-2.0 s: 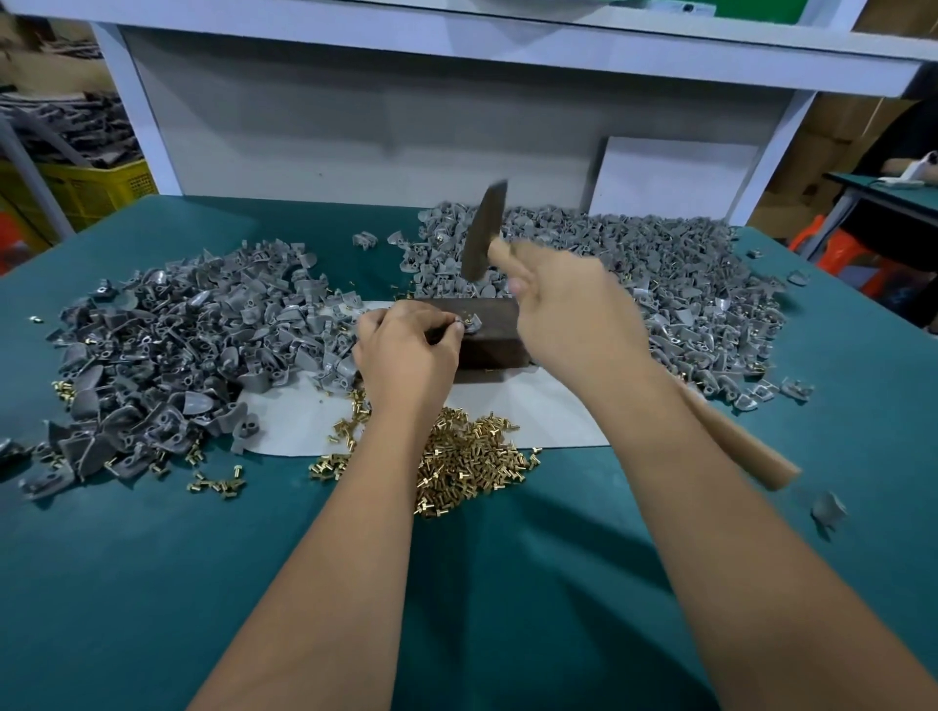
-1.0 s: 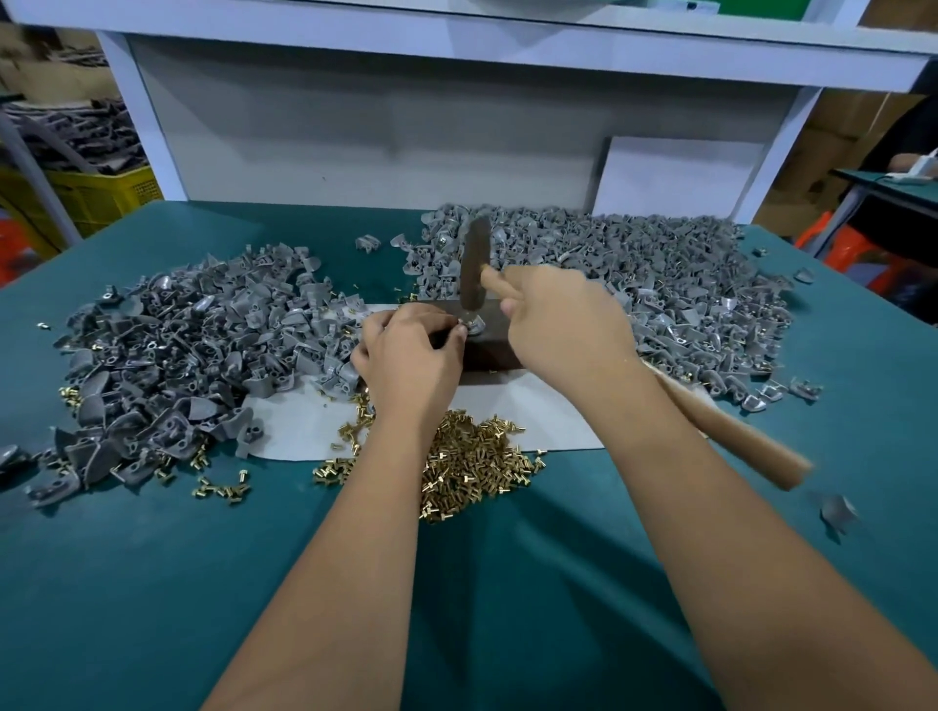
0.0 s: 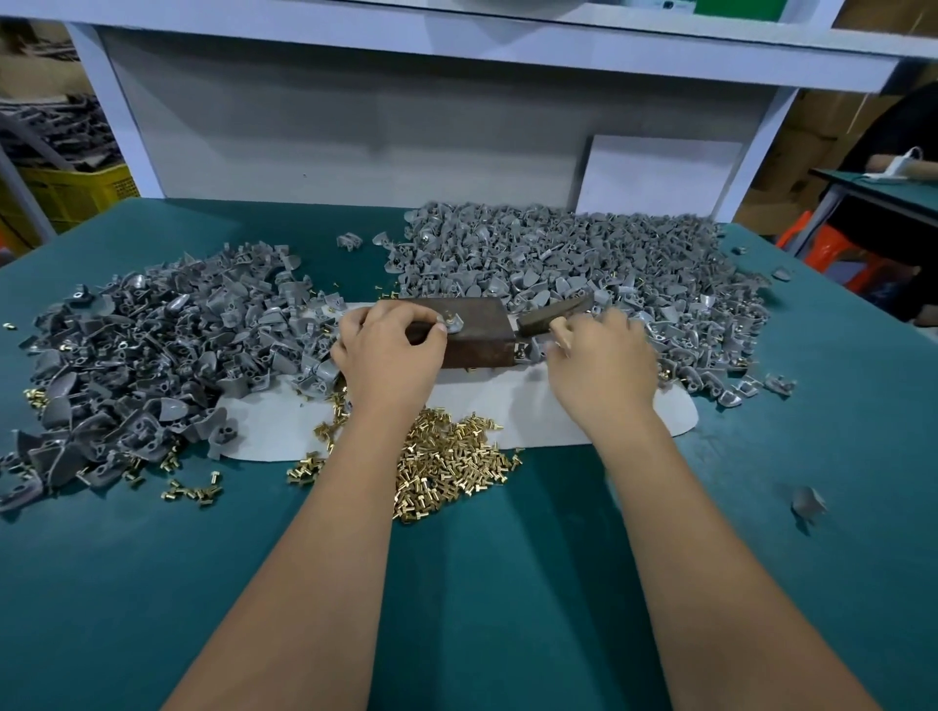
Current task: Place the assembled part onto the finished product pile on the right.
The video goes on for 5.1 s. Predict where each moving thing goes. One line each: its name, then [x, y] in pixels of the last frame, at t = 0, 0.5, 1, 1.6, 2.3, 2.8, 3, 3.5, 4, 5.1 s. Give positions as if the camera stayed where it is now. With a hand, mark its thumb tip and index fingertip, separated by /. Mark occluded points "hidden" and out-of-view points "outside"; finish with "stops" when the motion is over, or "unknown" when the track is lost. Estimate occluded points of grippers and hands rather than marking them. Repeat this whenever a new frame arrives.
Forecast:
wooden-handled hammer: [601, 399] [614, 405] [614, 405] [612, 394] [594, 329] [581, 338] [578, 327] [585, 338] [590, 380] [597, 396]
left hand: [439, 318]/[440, 321] [440, 314]/[437, 315] [442, 312]/[441, 318] [438, 316]/[439, 316] [439, 315]/[438, 321] [440, 315]/[438, 320] [440, 315]/[437, 318] [439, 316]/[437, 320] [434, 313]/[439, 321] [430, 308]/[456, 310]
right hand: [552, 339]/[569, 336] [443, 296]/[453, 308] [451, 301]/[453, 316] [581, 361]/[609, 348] [544, 301]/[524, 278] [532, 313]/[493, 244] [545, 307]/[504, 231] [544, 312]/[507, 259] [566, 350]/[564, 346] [513, 312]/[562, 252]

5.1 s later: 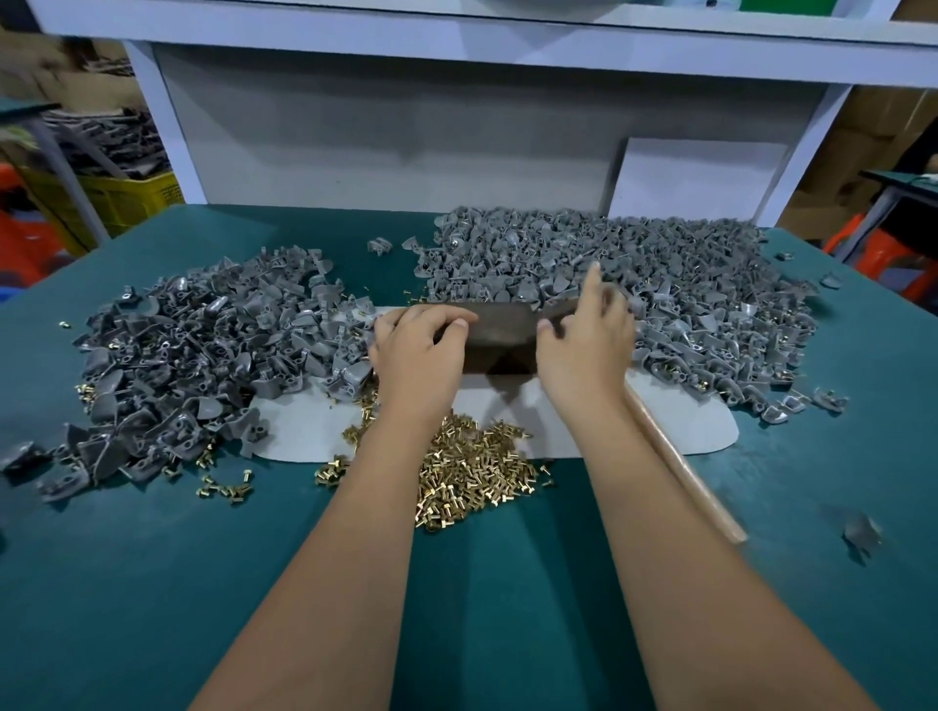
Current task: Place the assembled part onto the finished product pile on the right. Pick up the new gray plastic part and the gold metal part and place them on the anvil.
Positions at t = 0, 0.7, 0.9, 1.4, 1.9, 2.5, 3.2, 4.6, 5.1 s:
gray plastic clip: hidden hidden hidden [464, 321] [468, 323] [470, 328] [442, 323] [467, 328] [469, 330]
left hand: [458, 314]/[484, 317] [307, 299]/[340, 281] [323, 293]/[359, 280] [430, 319]/[451, 297] [459, 323]/[466, 295] [473, 332]/[469, 306] [427, 319]/[429, 306] [448, 321]/[452, 320] [451, 321]/[451, 320]
right hand: [542, 319]/[594, 259] [378, 389]/[357, 371] [393, 392]/[378, 389] [467, 344]/[472, 314] [473, 342]/[474, 319] [487, 340]/[463, 312] [437, 394]/[435, 394] [536, 319]/[516, 304] [515, 319]/[507, 306]

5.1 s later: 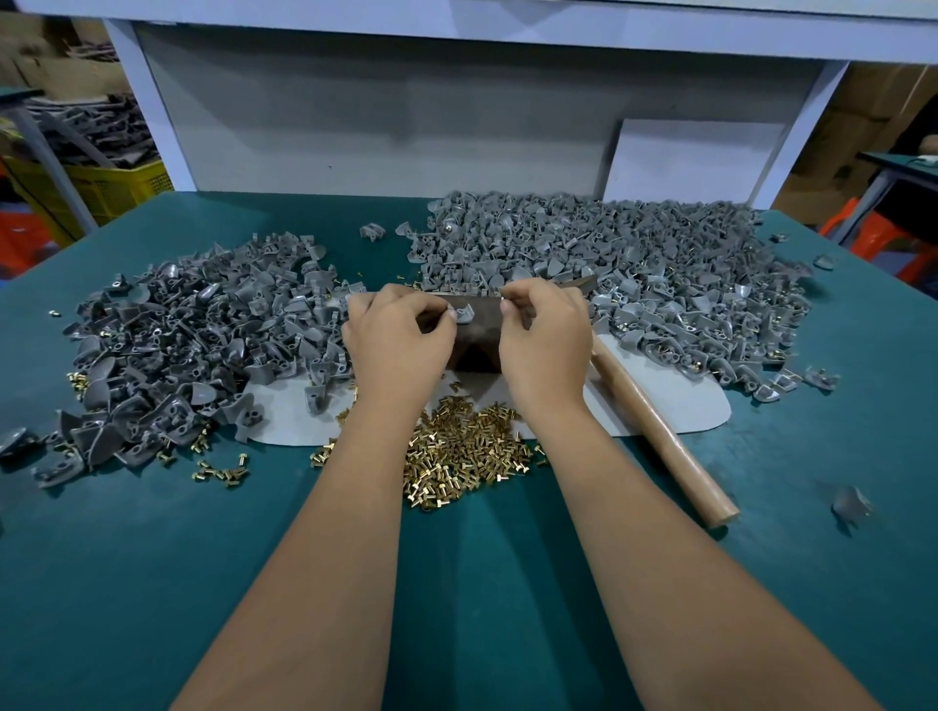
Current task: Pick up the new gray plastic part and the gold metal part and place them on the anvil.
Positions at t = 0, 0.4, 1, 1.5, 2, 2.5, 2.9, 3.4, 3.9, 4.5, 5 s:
small gold rivet: [498, 293] [487, 307] hidden hidden hidden hidden hidden [480, 313] [478, 315] stops
left hand: [445, 304]/[445, 303] [462, 311]/[462, 307] [466, 314]/[467, 313] [465, 312]/[467, 311] [467, 312]/[469, 311] [463, 312]/[467, 312] [466, 314]/[474, 312] [466, 312]/[470, 314] [461, 310]/[465, 311] [458, 306]/[457, 301] [459, 302]/[460, 304]
right hand: [510, 300]/[501, 288] [494, 312]/[483, 294] [487, 318]/[470, 268] [484, 312]/[485, 261] [479, 306]/[470, 308] [476, 311]/[469, 315] [473, 307]/[470, 316] [490, 305]/[477, 306] [488, 324]/[471, 295] [475, 299]/[469, 303] [472, 299]/[465, 305]

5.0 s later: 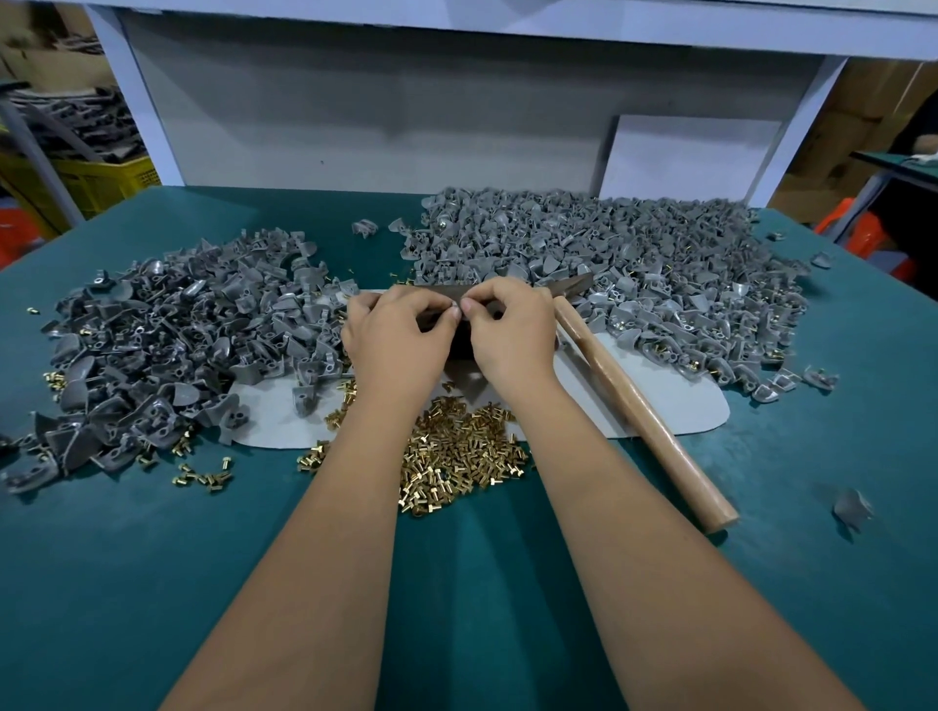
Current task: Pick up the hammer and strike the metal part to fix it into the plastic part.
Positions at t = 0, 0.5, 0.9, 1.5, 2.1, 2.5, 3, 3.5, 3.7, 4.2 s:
wooden-handled hammer: [623, 388] [623, 388] [623, 388] [624, 362] [618, 323] [600, 308] [593, 307] [603, 319] [600, 335] [606, 294]
right hand: [466, 297]/[458, 304] [469, 299]/[459, 305] [492, 287]/[482, 263] [593, 331]/[614, 327] [556, 300]/[522, 249] [546, 288]/[515, 224] [543, 291]/[512, 224] [552, 299]/[522, 227] [538, 313]/[495, 241] [551, 276]/[521, 195]

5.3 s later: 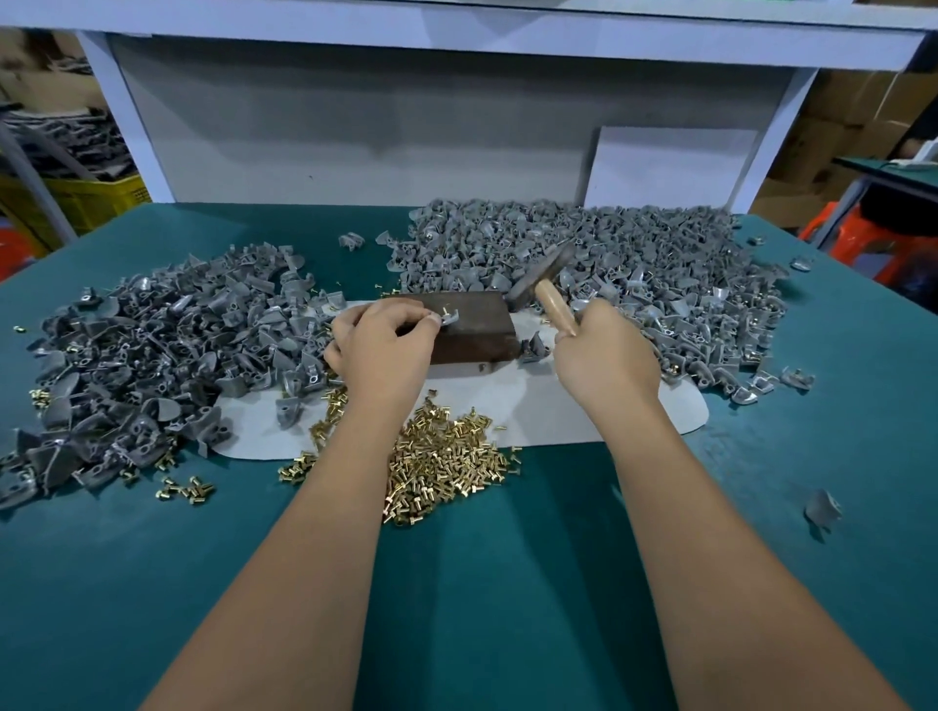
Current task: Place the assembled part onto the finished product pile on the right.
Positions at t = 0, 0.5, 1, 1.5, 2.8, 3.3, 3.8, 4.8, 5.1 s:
wooden-handled hammer: [601, 369] [601, 397] [601, 397] [601, 397] [575, 339] [566, 358] [603, 371] [605, 392] [605, 392]
gray plastic clip: [448, 317] [439, 314] [441, 316] [453, 318] [453, 319] [451, 322] [448, 316] [497, 282] hidden
left hand: [432, 308]/[440, 321] [440, 310]/[438, 314] [437, 307]/[437, 315] [438, 312]/[440, 317] [438, 311]/[434, 311] [438, 312]/[436, 315] [429, 309]/[434, 312] [414, 311]/[439, 306] [402, 321]/[437, 301]
right hand: [574, 335]/[579, 335] [440, 292]/[442, 314] [451, 296]/[455, 313] [492, 292]/[487, 288] [535, 321]/[496, 256] [529, 335]/[487, 243] [584, 344]/[577, 328] [477, 274]/[485, 266] [484, 310]/[522, 251]

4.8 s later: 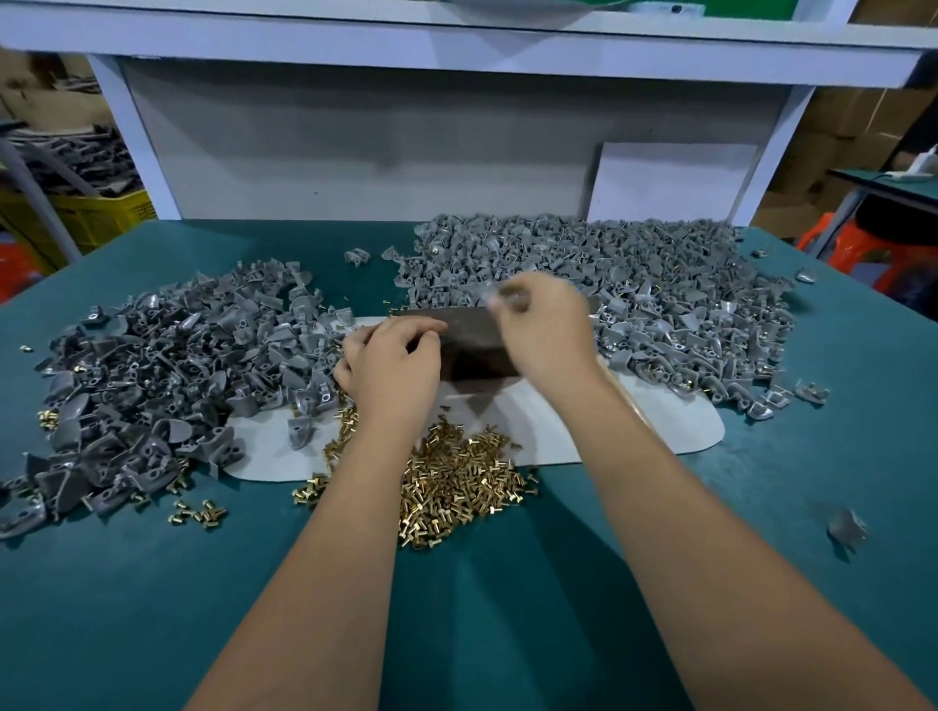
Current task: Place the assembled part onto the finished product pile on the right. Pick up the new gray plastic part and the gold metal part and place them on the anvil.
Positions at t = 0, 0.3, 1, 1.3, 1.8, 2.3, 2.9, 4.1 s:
gray plastic clip: hidden hidden hidden [412, 365] [441, 321] [429, 330] [432, 323] [467, 345]
small gold rivet: hidden hidden hidden hidden hidden hidden [503, 316] [474, 338]
left hand: [425, 328]/[450, 323] [413, 338]/[448, 317] [364, 372]/[394, 353] [391, 340]/[421, 328] [425, 319]/[434, 309] [414, 328]/[416, 315] [414, 317]/[423, 306] [453, 336]/[459, 332]
right hand: [488, 290]/[495, 282] [495, 326]/[532, 267] [411, 401]/[389, 379] [425, 368]/[409, 358] [457, 335]/[446, 303] [423, 405]/[422, 401] [517, 319]/[500, 309] [482, 340]/[466, 293]

